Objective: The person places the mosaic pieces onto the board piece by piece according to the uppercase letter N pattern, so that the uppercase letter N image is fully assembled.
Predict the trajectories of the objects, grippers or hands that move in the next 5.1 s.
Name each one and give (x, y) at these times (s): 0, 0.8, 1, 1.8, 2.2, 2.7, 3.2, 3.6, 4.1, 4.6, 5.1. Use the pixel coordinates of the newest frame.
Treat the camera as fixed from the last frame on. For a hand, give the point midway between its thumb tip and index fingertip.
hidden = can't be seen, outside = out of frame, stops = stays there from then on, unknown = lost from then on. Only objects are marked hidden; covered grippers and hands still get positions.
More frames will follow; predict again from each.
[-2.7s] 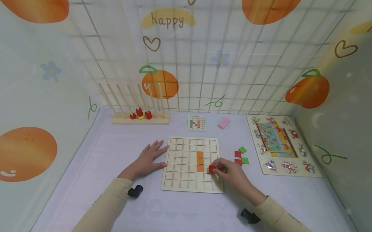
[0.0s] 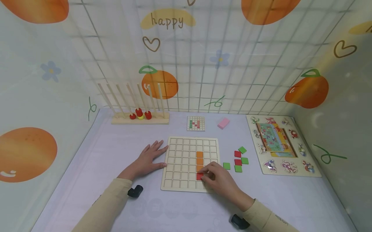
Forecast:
red square mosaic tile: (238, 162) (238, 162) (238, 162) (238, 162) (238, 162) (238, 162) (238, 163) (237, 162) (236, 162) (234, 161) (227, 161)
right hand: (200, 175) (214, 170) (222, 167) (237, 162) (236, 162) (235, 162) (235, 163) (235, 163) (235, 161) (232, 159) (226, 160)

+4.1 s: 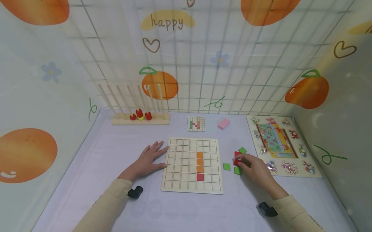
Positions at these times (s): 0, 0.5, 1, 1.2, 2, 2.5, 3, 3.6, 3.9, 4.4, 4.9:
red square mosaic tile: (237, 162) (234, 161) (227, 162) (223, 162) (204, 167) (195, 168) (192, 169) stops
right hand: (235, 161) (232, 159) (226, 160) (221, 162) (201, 166) (193, 168) (190, 168) (190, 169) (190, 168) (196, 168) (209, 165)

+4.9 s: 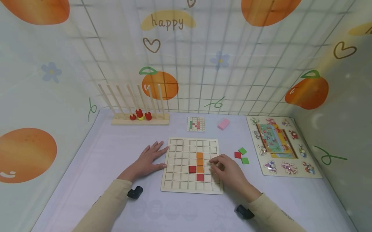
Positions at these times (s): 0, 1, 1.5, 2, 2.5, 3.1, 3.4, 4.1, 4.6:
red square mosaic tile: (238, 155) (238, 155) (236, 156) (233, 158) (233, 158) (233, 158) (232, 157) (225, 159) (212, 162)
right hand: (209, 165) (234, 155) (233, 156) (231, 158) (231, 158) (231, 156) (231, 156) (223, 158) (210, 161)

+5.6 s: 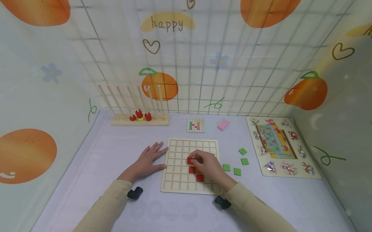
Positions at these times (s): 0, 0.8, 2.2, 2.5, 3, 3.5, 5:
green square mosaic tile: (226, 168) (226, 168) (226, 168) (226, 168) (226, 167) (227, 167) (203, 158)
right hand: (188, 160) (183, 161) (214, 163) (223, 164) (224, 167) (225, 166) (201, 157)

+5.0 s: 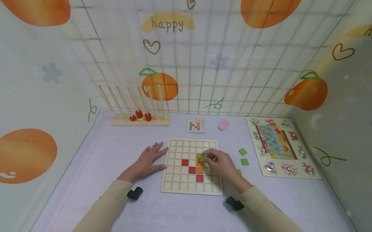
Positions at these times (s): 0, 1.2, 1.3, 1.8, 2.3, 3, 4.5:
green square mosaic tile: (203, 159) (178, 155) stops
right hand: (201, 158) (177, 154) (177, 154) (177, 154) (181, 154) (201, 159) (234, 171)

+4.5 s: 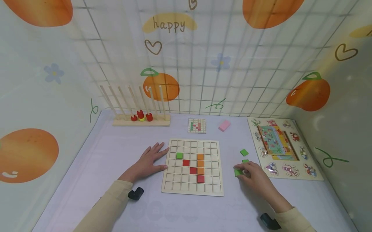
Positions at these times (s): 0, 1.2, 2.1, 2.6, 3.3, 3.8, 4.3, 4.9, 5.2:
green square mosaic tile: (238, 173) (228, 168) (215, 163) (203, 161) (187, 160) (180, 160) stops
right hand: (235, 172) (227, 167) (214, 161) (201, 160) (185, 159) (178, 160) (176, 161) (178, 161) (180, 161)

